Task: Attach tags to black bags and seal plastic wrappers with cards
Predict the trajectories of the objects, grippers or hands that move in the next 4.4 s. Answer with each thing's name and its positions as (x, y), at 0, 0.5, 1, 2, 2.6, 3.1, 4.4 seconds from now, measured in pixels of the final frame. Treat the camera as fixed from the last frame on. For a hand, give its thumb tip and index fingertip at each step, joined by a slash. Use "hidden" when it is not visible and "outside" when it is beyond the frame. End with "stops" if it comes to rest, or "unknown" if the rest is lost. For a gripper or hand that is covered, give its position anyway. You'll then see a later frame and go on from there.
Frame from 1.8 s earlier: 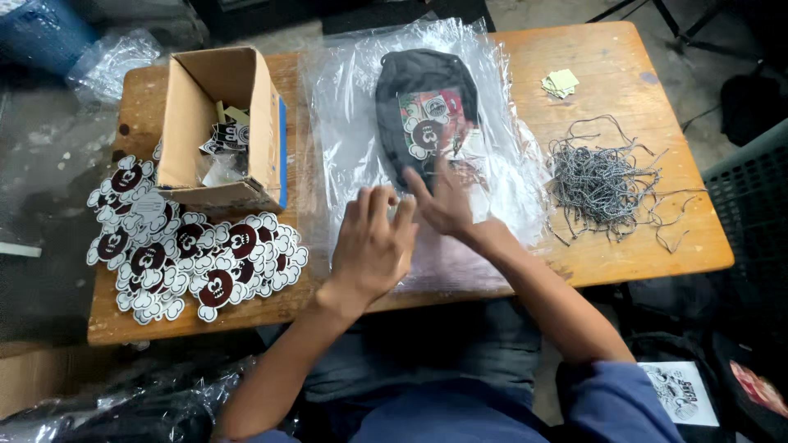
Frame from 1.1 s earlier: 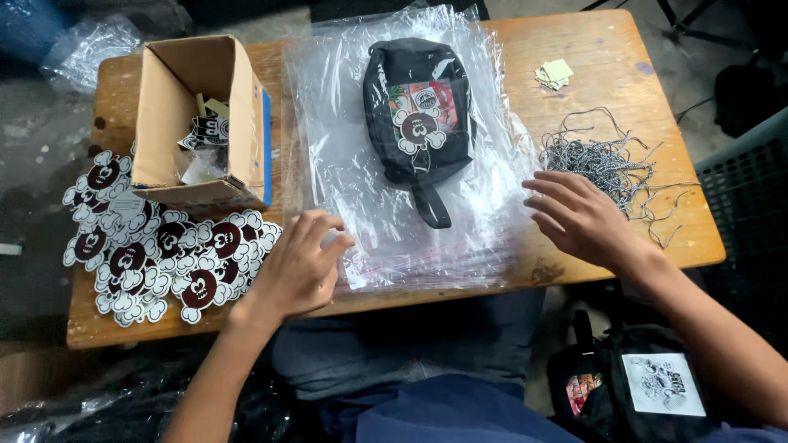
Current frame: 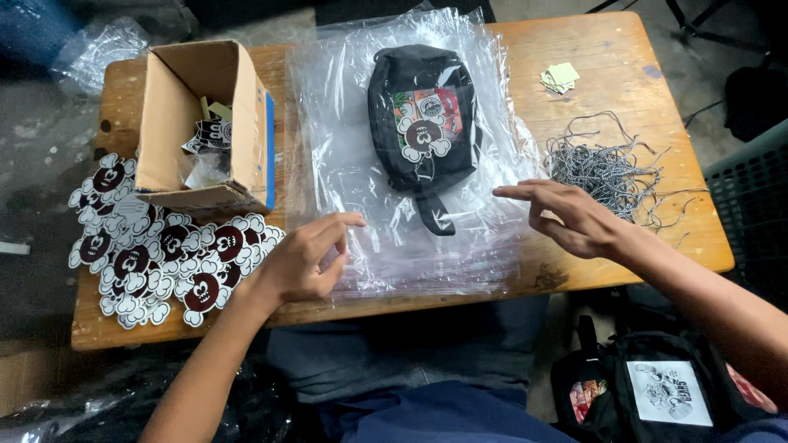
black pouch with colorful patch and skull tag: (422, 119) (422, 119) (422, 119) (422, 119) (443, 84) (288, 360) outside
clear plastic wrapper: (421, 148) (414, 119) (407, 117) (409, 116) (439, 72) (301, 333) outside
left hand: (347, 254)/(336, 256) (329, 184)/(321, 183) (321, 176)/(317, 176) (376, 203)/(396, 168) (291, 159)/(258, 119) (202, 429)/outside outside
right hand: (532, 216)/(536, 224) (520, 138)/(513, 135) (499, 119)/(501, 118) (502, 127)/(512, 100) (481, 99)/(493, 62) (346, 345)/(332, 318) outside

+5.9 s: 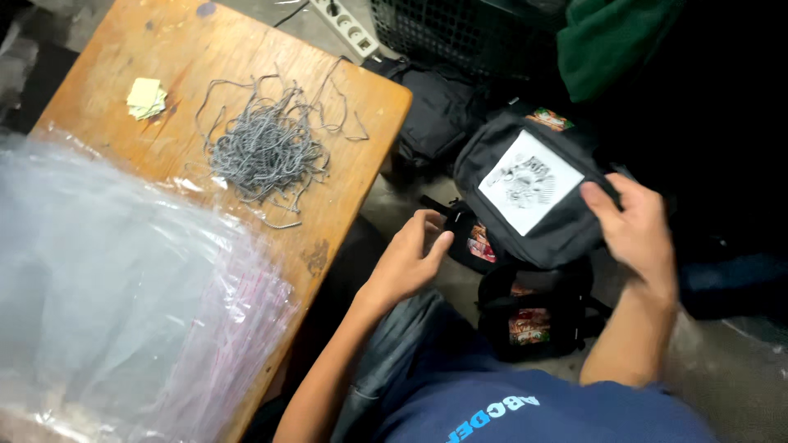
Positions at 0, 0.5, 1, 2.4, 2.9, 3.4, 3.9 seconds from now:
black pouch with white cartoon patch: (536, 185) (243, 318) (81, 339) (98, 308) stops
black-and-white string: hidden hidden hidden (176, 128) (182, 113) (118, 103) hidden
left hand: (449, 236)/(442, 224) (12, 357)/(75, 353) outside (47, 373)/(54, 365) (56, 364)/(66, 354) outside/(1, 398) outside
right hand: (585, 187)/(592, 205) (306, 344)/(331, 335) outside/(28, 292) (182, 110)/(184, 110) (211, 118)/(217, 115) (50, 28)/(57, 31) outside

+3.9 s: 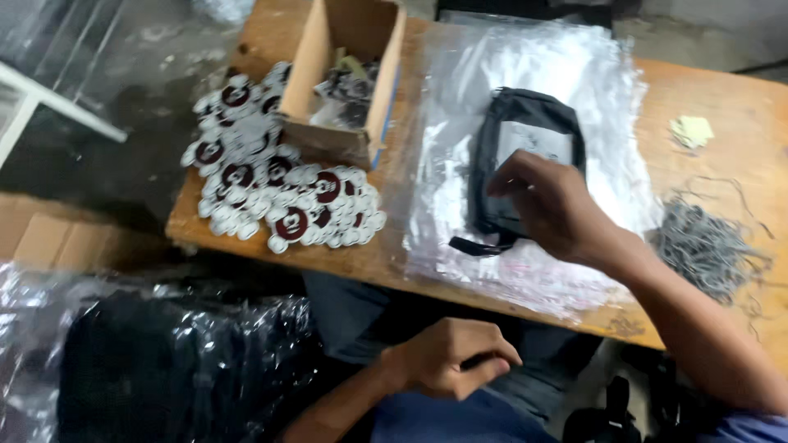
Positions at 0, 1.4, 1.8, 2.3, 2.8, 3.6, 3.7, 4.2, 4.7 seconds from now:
black-and-white string: hidden hidden (604, 138) (579, 155) (575, 160) (585, 151) (588, 154) (609, 148) hidden
skull-and-crossbones tag: hidden (509, 154) (576, 135) (562, 153) (556, 159) (559, 161) (559, 162) (639, 166) (617, 192)
left hand: (507, 363)/(518, 364) (502, 168)/(510, 181) (564, 143)/(574, 144) (554, 158)/(570, 149) (549, 166)/(572, 152) (529, 169)/(563, 155) (528, 169)/(563, 156) (515, 199)/(531, 190) (501, 236)/(529, 231)
right hand: (526, 192)/(497, 194) (543, 186)/(524, 176) (623, 137)/(656, 99) (575, 167)/(579, 167) (579, 164)/(581, 163) (598, 152)/(593, 147) (603, 149)/(600, 146) (627, 138)/(624, 138) (595, 179)/(586, 152)

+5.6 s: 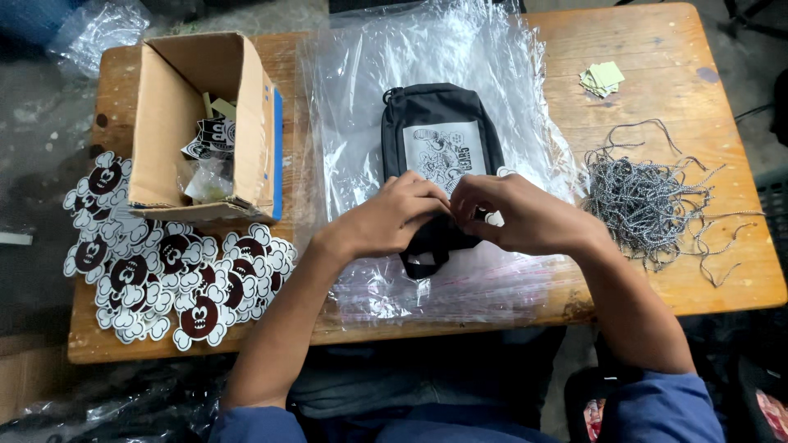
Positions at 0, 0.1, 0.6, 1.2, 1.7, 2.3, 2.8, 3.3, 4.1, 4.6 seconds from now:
black-and-white string: hidden hidden hidden hidden hidden (428, 226) (446, 209) (451, 193) (443, 193) (439, 195)
skull-and-crossbones tag: (497, 203) (495, 207) (484, 214) (479, 207) (474, 204) (470, 215) (471, 223) (470, 214) (463, 219) (458, 222)
left hand: (440, 215)/(450, 220) (439, 215)/(450, 222) (436, 222)/(437, 227) (428, 239)/(427, 230) (413, 225)/(413, 220) (420, 214)/(405, 229) (437, 203)/(438, 213) (445, 194)/(444, 185) (440, 197)/(436, 180) (436, 198)/(449, 189)
right hand: (465, 234)/(451, 219) (464, 238)/(449, 223) (456, 231)/(453, 223) (442, 234)/(451, 231) (456, 225)/(455, 223) (486, 209)/(465, 208) (476, 200)/(454, 204) (459, 189)/(455, 181) (447, 195)/(443, 193) (443, 194)/(442, 192)

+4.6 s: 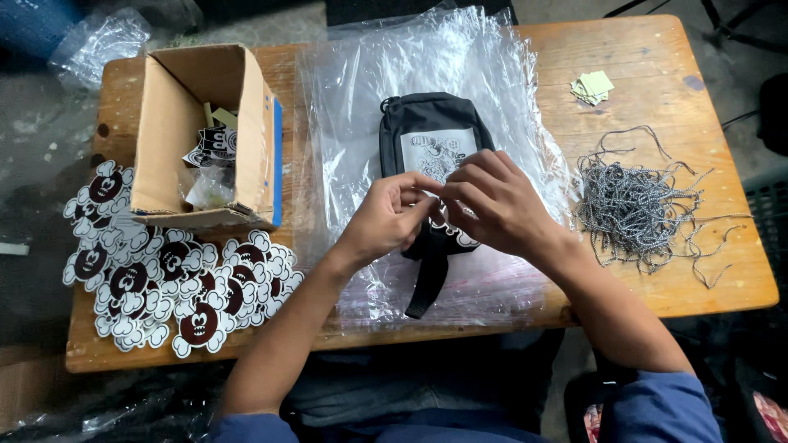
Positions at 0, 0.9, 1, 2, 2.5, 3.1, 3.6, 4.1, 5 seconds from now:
left hand: (434, 202)/(446, 193) (432, 199)/(430, 218) (429, 196)/(430, 209) (439, 193)/(445, 193) (439, 194)/(444, 192) (437, 195)/(441, 195) (437, 198)/(443, 201) stops

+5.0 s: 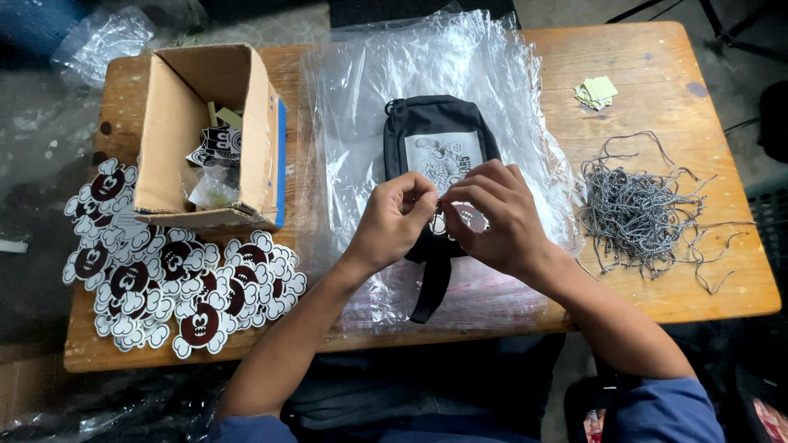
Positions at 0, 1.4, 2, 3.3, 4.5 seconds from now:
black pouch with white cartoon patch: (442, 175) (442, 175) (442, 175) (486, 176) (567, 350)
black-and-white string: (440, 204) (443, 207) (443, 212) (506, 248) (650, 426)
skull-and-crossbones tag: (458, 221) (457, 228) (461, 226) (508, 192) (599, 357)
left hand: (438, 193)/(440, 205) (435, 199)/(441, 204) (432, 210)/(430, 215) (478, 202)/(431, 196) (441, 248)/(433, 254)
right hand: (445, 202)/(446, 205) (447, 202)/(446, 201) (451, 218)/(455, 216) (525, 243)/(550, 210) (658, 396)/(656, 376)

